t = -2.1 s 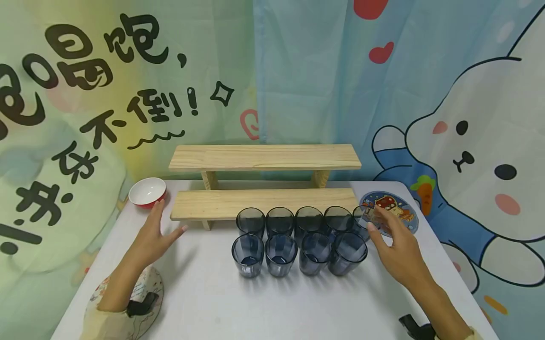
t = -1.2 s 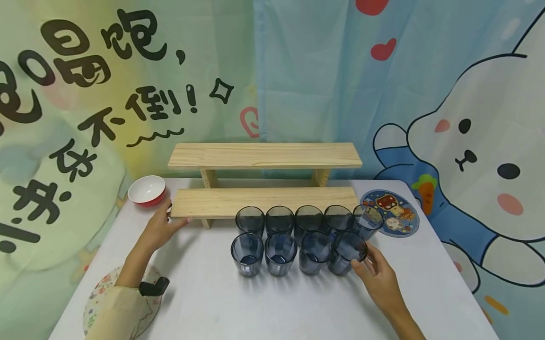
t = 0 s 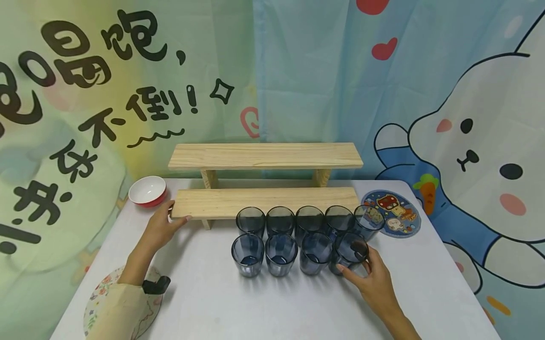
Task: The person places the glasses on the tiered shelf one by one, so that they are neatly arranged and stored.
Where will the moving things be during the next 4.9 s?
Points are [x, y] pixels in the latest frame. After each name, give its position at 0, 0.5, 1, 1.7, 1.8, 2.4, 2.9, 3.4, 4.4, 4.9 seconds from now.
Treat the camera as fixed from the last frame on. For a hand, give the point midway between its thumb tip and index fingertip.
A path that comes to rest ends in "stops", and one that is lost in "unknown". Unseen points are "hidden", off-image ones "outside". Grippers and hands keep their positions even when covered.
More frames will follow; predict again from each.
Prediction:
blue translucent glass: [349, 254] [349, 254] [358, 249] [369, 198] [366, 189] [358, 148] [353, 137] stops
right hand: [351, 250] [351, 250] [361, 243] [371, 198] [370, 187] [362, 146] [355, 136] [354, 134] [358, 130] [389, 134]

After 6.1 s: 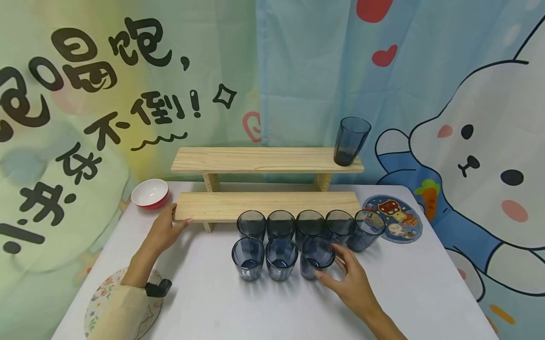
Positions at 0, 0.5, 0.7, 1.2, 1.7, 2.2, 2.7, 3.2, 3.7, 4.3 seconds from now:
blue translucent glass: [317, 258] [317, 257] [317, 257] [318, 259] [323, 259] [332, 224] [336, 172] [317, 150] [311, 143] [309, 140]
right hand: [327, 254] [320, 254] [320, 254] [321, 255] [324, 255] [335, 221] [337, 170] [320, 147] [314, 142] [311, 137]

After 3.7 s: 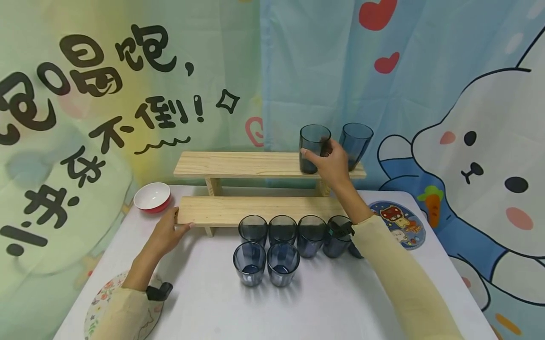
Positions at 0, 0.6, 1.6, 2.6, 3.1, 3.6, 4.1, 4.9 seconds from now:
blue translucent glass: [283, 265] [283, 265] [283, 265] [283, 265] [282, 265] [283, 265] [285, 265] [297, 225]
right hand: [316, 148] [314, 143] [322, 158] [302, 255] [290, 260] [288, 260] [290, 261] [300, 225]

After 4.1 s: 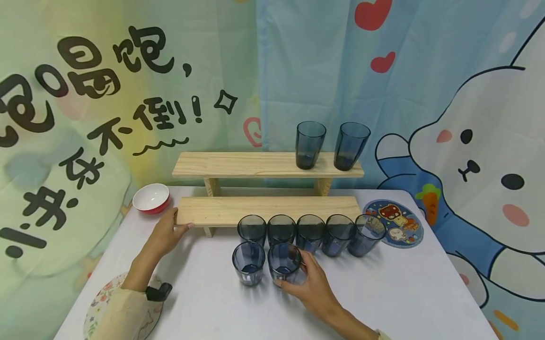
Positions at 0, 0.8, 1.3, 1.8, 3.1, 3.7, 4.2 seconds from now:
blue translucent glass: [284, 264] [295, 224] [282, 175] [273, 151] [269, 144] stops
right hand: [289, 260] [299, 224] [288, 174] [278, 151] [276, 140] [283, 154] [285, 209]

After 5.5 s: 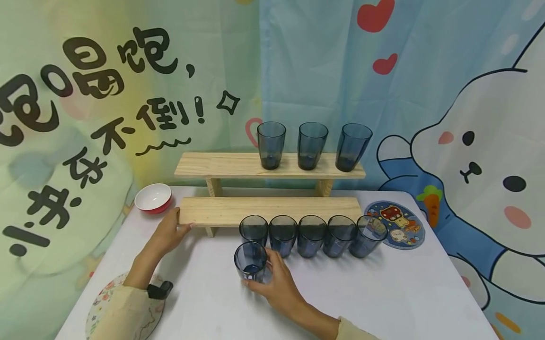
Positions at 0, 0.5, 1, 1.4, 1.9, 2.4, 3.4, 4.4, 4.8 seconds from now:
blue translucent glass: [250, 263] [250, 264] [247, 268] [244, 262] [242, 211] [239, 166] hidden [231, 147] [231, 147]
right hand: [259, 261] [258, 262] [255, 268] [252, 259] [249, 211] [246, 164] unknown

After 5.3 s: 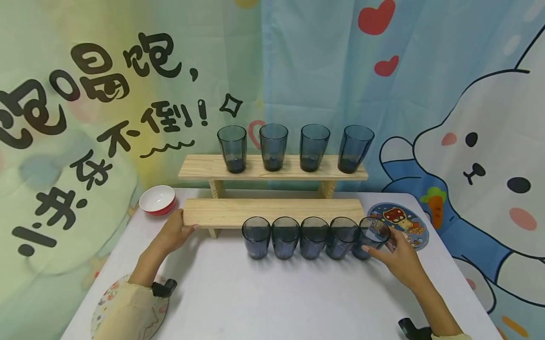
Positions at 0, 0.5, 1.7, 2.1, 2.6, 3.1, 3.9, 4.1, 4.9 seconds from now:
blue translucent glass: [370, 237] [371, 237] [372, 235] [384, 221] [351, 193] [276, 185] [205, 170] [198, 160] [185, 144]
right hand: [378, 233] [374, 234] [376, 235] [390, 221] [357, 197] [285, 186] [215, 170] [208, 160] [198, 143]

